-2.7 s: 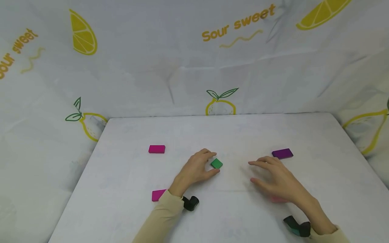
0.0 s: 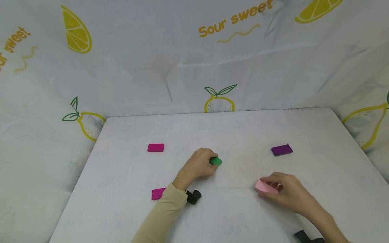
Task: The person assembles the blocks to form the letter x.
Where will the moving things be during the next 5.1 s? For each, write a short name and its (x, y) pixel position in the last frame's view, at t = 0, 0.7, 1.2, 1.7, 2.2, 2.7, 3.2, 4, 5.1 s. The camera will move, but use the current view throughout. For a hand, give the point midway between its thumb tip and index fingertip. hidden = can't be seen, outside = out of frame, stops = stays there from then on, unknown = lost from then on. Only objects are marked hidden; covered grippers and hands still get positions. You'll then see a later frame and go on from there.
light pink rectangular block: (267, 188) (249, 180) (237, 174) (231, 172) (228, 170) stops
right hand: (266, 190) (249, 182) (237, 175) (232, 172) (229, 171) (229, 171) (227, 170) (227, 169) (227, 166)

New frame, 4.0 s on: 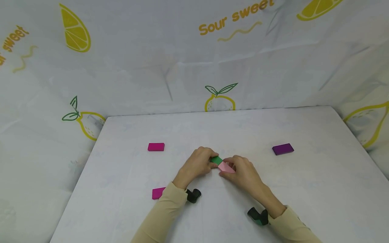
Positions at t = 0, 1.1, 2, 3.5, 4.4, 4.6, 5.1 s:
left hand: (223, 162) (223, 162) (223, 160) (186, 175) (173, 191) (174, 193) (174, 195)

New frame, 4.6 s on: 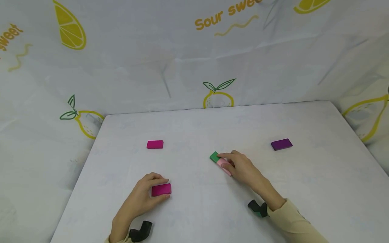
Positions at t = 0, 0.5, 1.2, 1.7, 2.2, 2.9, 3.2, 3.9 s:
magenta rectangular block: (161, 190) (161, 190) (161, 190) (165, 184) (176, 178) (184, 175) (185, 175) (188, 173)
left hand: (173, 191) (173, 192) (173, 192) (175, 185) (186, 179) (193, 175) (194, 175) (197, 172)

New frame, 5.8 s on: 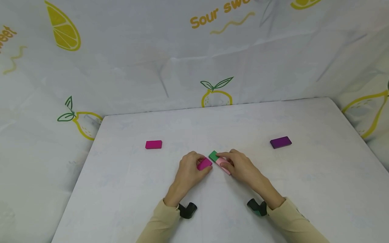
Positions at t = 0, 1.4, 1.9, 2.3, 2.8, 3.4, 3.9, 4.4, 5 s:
magenta rectangular block: (204, 164) (207, 163) (207, 163) (207, 163) (208, 163) (212, 162) stops
left hand: (213, 164) (216, 163) (216, 163) (216, 161) (221, 159) stops
right hand: (224, 161) (224, 161) (224, 161) (224, 161) (224, 161) (224, 161) (224, 160) (223, 160) (234, 158)

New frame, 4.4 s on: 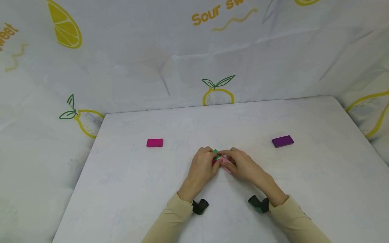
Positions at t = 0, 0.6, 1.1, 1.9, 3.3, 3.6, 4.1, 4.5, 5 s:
purple rectangular block: (283, 141) (283, 141) (283, 141) (283, 141) (280, 143) (275, 142) (260, 140) (249, 141) (239, 142)
right hand: (225, 159) (235, 157) (258, 147) (274, 145) (280, 146) (274, 145) (259, 144) (249, 145) (239, 146)

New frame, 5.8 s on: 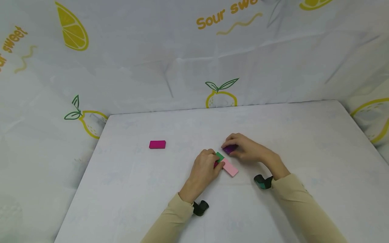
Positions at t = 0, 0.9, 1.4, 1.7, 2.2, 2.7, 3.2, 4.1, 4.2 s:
right hand: (231, 152) (227, 154) (227, 154) (228, 154) (228, 154) (229, 155) (228, 159) stops

